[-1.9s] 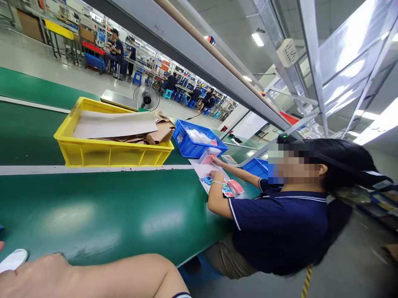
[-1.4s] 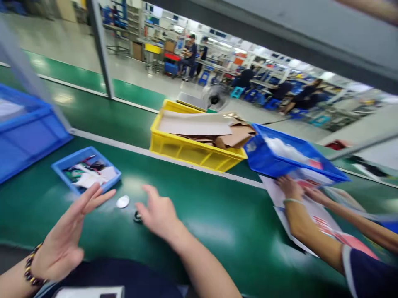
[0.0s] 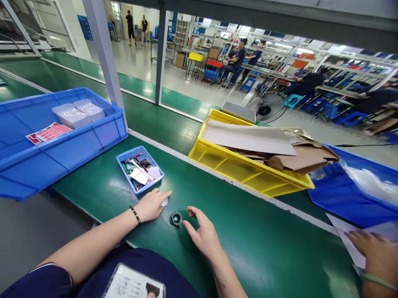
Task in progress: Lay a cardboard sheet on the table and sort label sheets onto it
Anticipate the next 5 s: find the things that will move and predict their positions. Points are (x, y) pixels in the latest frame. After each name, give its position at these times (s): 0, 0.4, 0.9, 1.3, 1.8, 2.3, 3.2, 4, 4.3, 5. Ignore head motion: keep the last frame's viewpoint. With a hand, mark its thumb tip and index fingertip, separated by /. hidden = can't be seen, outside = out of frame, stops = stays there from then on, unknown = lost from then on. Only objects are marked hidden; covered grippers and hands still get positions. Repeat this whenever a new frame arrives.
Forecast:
white jar lid with blue-green label: (164, 201) (175, 210) (190, 215) (202, 210) (204, 211) (193, 219) (187, 224) (186, 226) (184, 224) (165, 218)
small green glass jar: (176, 219) (176, 219) (176, 219) (176, 219) (176, 220) (179, 220) (179, 225) (178, 227) (177, 225) (160, 219)
left hand: (162, 205)/(171, 193) (175, 218)/(178, 190) (179, 226)/(175, 194) (173, 234)/(177, 205) (177, 230)/(176, 218) (179, 229)/(183, 217) (179, 232)/(183, 222) (180, 233)/(179, 225) (176, 233)/(178, 224) (162, 226)/(165, 214)
right hand: (186, 220)/(187, 209) (179, 224)/(181, 209) (187, 221)/(190, 207) (202, 214)/(204, 204) (211, 213)/(206, 204) (194, 226)/(193, 212) (185, 229)/(186, 222) (185, 234)/(182, 217) (183, 232)/(180, 217) (168, 224)/(162, 212)

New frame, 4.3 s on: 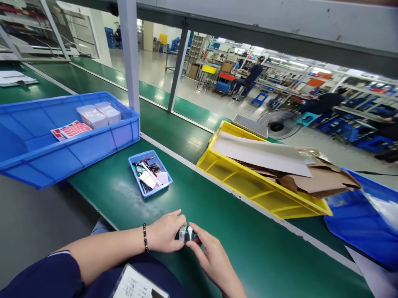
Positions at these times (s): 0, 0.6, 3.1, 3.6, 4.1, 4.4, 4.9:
white jar lid with blue-green label: (190, 233) (170, 224) (146, 154) (164, 178) stops
small green glass jar: (183, 233) (167, 224) (150, 159) hidden hidden hidden hidden
small blue stationery tray: (150, 173) (150, 173) (150, 173) (150, 173) (150, 173) (150, 173) (153, 195)
left hand: (181, 241)/(184, 232) (168, 232)/(171, 220) (148, 161)/(150, 154) (148, 163)/(152, 153) (131, 169)/(130, 159) (141, 186)/(130, 171) (137, 201)/(145, 186)
right hand: (188, 241)/(186, 225) (174, 231)/(170, 217) unknown

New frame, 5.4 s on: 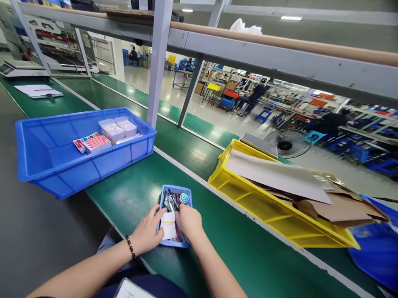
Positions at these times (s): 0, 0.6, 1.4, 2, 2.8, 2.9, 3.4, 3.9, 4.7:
curled bundle of white paper slips: (169, 225) (169, 225) (169, 225) (169, 225) (168, 226) (168, 226) (186, 214) (184, 213) (170, 200)
flat white paper slips: (176, 194) (176, 194) hidden hidden hidden hidden hidden hidden (186, 224)
yellow rubber band: (169, 222) hidden hidden hidden hidden hidden (186, 211) (184, 209) (170, 198)
left hand: (158, 229)/(164, 210) (159, 226)/(166, 208) (165, 204)/(170, 200) (164, 195)/(164, 196) (161, 211)/(156, 217) (160, 212)/(157, 219) (164, 223)/(164, 226) (170, 231)/(168, 229) (170, 233)/(174, 215)
right hand: (180, 211)/(180, 212) (186, 215)/(184, 219) (181, 223)/(182, 220) (186, 221)/(185, 225) (169, 222)/(173, 221) (171, 221)/(172, 221) (192, 212)/(193, 215) (190, 211)/(191, 217) (188, 228)/(187, 219)

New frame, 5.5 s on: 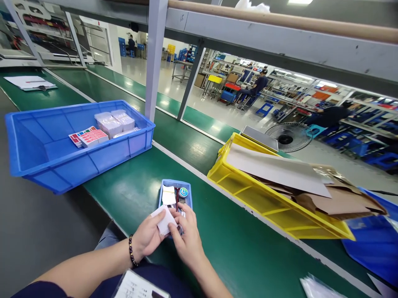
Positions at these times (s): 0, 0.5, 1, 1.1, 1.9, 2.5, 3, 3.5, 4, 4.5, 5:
curled bundle of white paper slips: (169, 195) (167, 196) (180, 191) (184, 201) (201, 241) (201, 252) (196, 249) (195, 243) (194, 233) (196, 219) (222, 231)
flat white paper slips: (164, 219) (145, 217) (150, 217) (161, 219) (178, 223) hidden hidden hidden hidden hidden (193, 231)
yellow rubber band: (169, 193) (172, 191) (176, 189) (181, 200) (198, 235) (200, 248) (195, 244) (197, 244) (201, 239) (202, 282) (202, 282)
left hand: (167, 210)/(175, 212) (146, 203)/(151, 195) (157, 207)/(160, 204) (170, 208)/(171, 208) (195, 227)/(189, 221) (198, 231)/(190, 234) (197, 239)/(191, 228) (198, 241)/(197, 232) (196, 230)/(194, 225) (199, 215)/(196, 207) (188, 205)/(206, 225)
right hand: (171, 225)/(169, 226) (172, 207)/(169, 195) (184, 200)/(178, 195) (188, 210)/(181, 204) (211, 232)/(205, 231) (208, 244)/(204, 243) (208, 243)/(204, 240) (202, 247)/(205, 242) (201, 240)/(204, 239) (230, 240)/(227, 238) (222, 244)/(217, 234)

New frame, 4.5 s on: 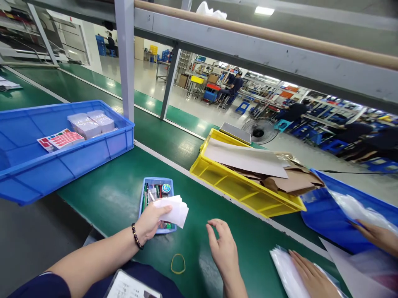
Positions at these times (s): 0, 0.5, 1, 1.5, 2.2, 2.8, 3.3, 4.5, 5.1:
curled bundle of white paper slips: (173, 210) (195, 217) (178, 226) (179, 240) (179, 241) (183, 239) (188, 240) (191, 244) (186, 246)
left hand: (176, 206)/(176, 200) (168, 198)/(185, 215) (177, 212)/(187, 215) (186, 247)/(192, 237) (187, 249)/(192, 240) (180, 253)/(196, 245) (184, 257)/(198, 251) (182, 258)/(196, 262) (191, 244)/(194, 256)
right hand: (207, 225)/(206, 225) (198, 230)/(193, 221) (180, 243)/(182, 229) (178, 253)/(179, 220) (176, 254)/(178, 222) (189, 239)/(182, 230) (188, 238)/(190, 239) (193, 244)/(190, 248) (198, 247)/(193, 247)

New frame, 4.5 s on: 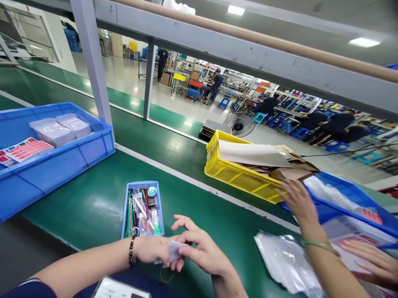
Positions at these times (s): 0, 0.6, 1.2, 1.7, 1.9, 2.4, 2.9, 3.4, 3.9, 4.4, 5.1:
curled bundle of white paper slips: (175, 250) (170, 253) (175, 240) (174, 233) (173, 234) (165, 223) (169, 228) (173, 232) (171, 217) (163, 213) (172, 220)
yellow rubber band: (167, 273) (167, 273) (167, 273) (167, 273) (167, 273) (167, 270) (184, 233) (182, 229) (167, 225) (172, 221) (183, 219)
left hand: (167, 267)/(181, 268) (174, 252)/(181, 262) (178, 262)/(173, 243) (174, 245)/(176, 227) (175, 247)/(173, 239) (165, 232)/(161, 230) (167, 236)/(163, 234) (168, 238)/(169, 235) (167, 225)/(171, 212) (169, 215)/(166, 215) (174, 225)/(174, 221)
right hand: (177, 250)/(175, 255) (183, 252)/(179, 253) (176, 247)/(179, 252) (179, 236)/(178, 243) (178, 237)/(178, 245) (175, 260)/(172, 259) (188, 229)/(186, 230) (175, 241)/(184, 219) (168, 230)/(174, 221) (180, 235)/(178, 233) (189, 222)/(199, 212)

